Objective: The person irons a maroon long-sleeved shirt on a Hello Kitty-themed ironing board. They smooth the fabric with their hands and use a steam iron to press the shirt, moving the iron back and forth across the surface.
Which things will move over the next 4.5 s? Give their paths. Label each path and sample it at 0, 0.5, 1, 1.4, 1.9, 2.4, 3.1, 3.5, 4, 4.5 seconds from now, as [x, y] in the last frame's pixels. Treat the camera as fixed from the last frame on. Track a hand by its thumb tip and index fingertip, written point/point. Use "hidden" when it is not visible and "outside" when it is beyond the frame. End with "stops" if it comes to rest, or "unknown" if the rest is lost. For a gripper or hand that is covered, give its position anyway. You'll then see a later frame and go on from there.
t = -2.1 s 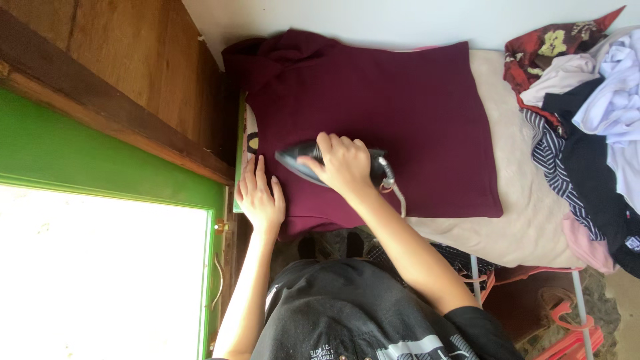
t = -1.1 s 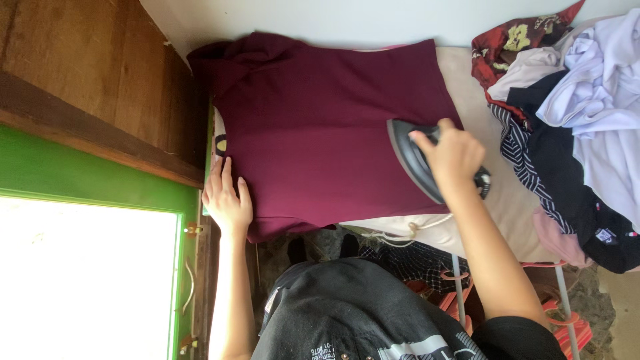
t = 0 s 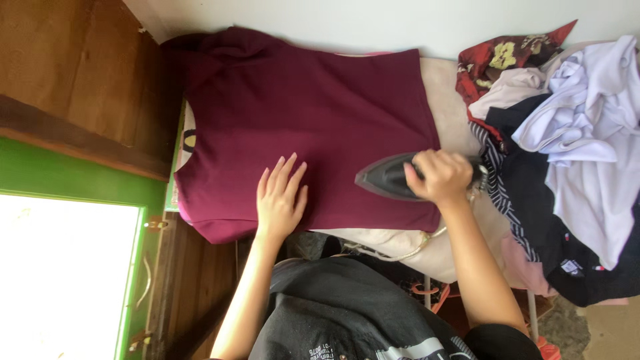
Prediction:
black electric iron: [416, 177] [414, 168] [401, 179] [382, 177] [337, 171] [295, 167] [273, 147] [272, 161] [291, 155] [418, 145]
left hand: [301, 185]/[299, 163] [313, 182]/[303, 154] [302, 180]/[299, 156] [229, 169]/[215, 143] [219, 171]/[210, 146] stops
right hand: [407, 159]/[423, 163] [405, 135]/[421, 152] [387, 157]/[408, 169] [357, 164]/[385, 171] [308, 163]/[339, 165] [259, 163]/[293, 152] [239, 137]/[272, 128] [242, 157]/[269, 138] [262, 142]/[288, 129] [400, 117]/[430, 117]

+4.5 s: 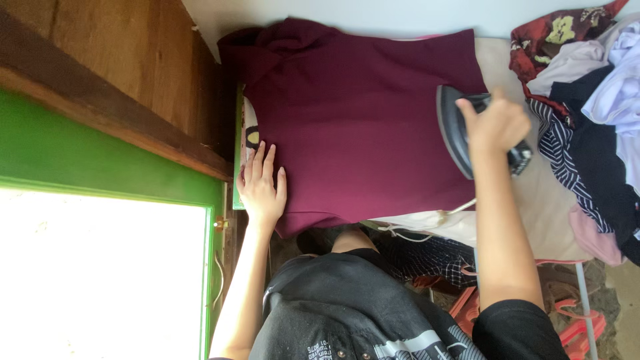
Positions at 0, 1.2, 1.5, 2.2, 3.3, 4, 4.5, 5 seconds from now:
black electric iron: [477, 133] [475, 140] [507, 121] [489, 121] [485, 113] [485, 113] [483, 120] [427, 120]
left hand: [281, 170]/[271, 146] [284, 168]/[271, 146] [310, 138]/[293, 112] [287, 136]/[272, 115] [458, 202]/[471, 182] [388, 192]/[397, 180] [295, 140]/[280, 116] [280, 137]/[264, 110]
right hand: [456, 105]/[490, 103] [451, 128]/[495, 127] [486, 89]/[521, 102] [472, 87]/[501, 96] [472, 199]/[483, 198] [488, 182]/[515, 200] [456, 104]/[493, 104] [398, 115]/[439, 111]

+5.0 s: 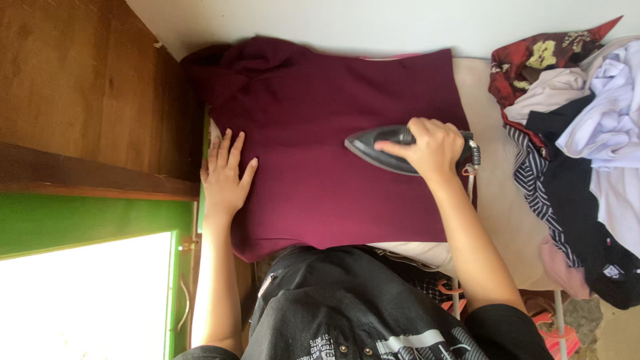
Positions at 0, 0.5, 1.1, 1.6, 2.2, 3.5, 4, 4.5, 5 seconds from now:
black electric iron: [407, 149] [394, 150] [366, 135] [329, 152] [302, 154] [400, 160] [461, 136] [454, 137] [423, 151]
left hand: [256, 161]/[240, 133] [252, 160]/[233, 132] [241, 157]/[232, 137] [234, 156]/[225, 137] [225, 157]/[225, 133] [278, 148]/[271, 124] [280, 148]/[273, 125] [275, 147]/[267, 122] [238, 149]/[230, 124]
right hand: [377, 143]/[419, 141] [371, 157]/[394, 140] [339, 140]/[369, 126] [300, 156]/[328, 138] [271, 163]/[299, 142] [375, 166]/[409, 153] [441, 117]/[476, 120] [441, 110]/[471, 120] [402, 143]/[435, 142]

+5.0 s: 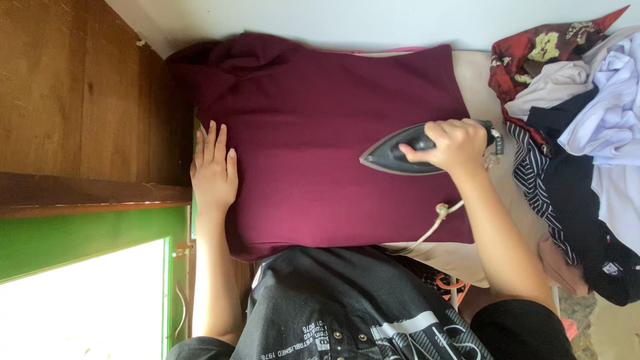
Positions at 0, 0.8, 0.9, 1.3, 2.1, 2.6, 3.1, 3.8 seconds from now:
black electric iron: [424, 149] [345, 141] [340, 138] [307, 149] [276, 131] [362, 139] [439, 140] [468, 143]
left hand: [232, 151]/[223, 125] [227, 148]/[215, 123] [226, 148]/[215, 122] [224, 146]/[215, 121] [219, 149]/[214, 121] [220, 151]/[215, 123] [222, 150]/[216, 123] [256, 184]/[247, 159]
right hand: [401, 141]/[436, 139] [313, 126]/[351, 128] [308, 127]/[346, 128] [270, 145]/[310, 138] [237, 123]/[276, 117] [329, 111]/[365, 118] [422, 106]/[455, 119] [456, 109]/[485, 122]

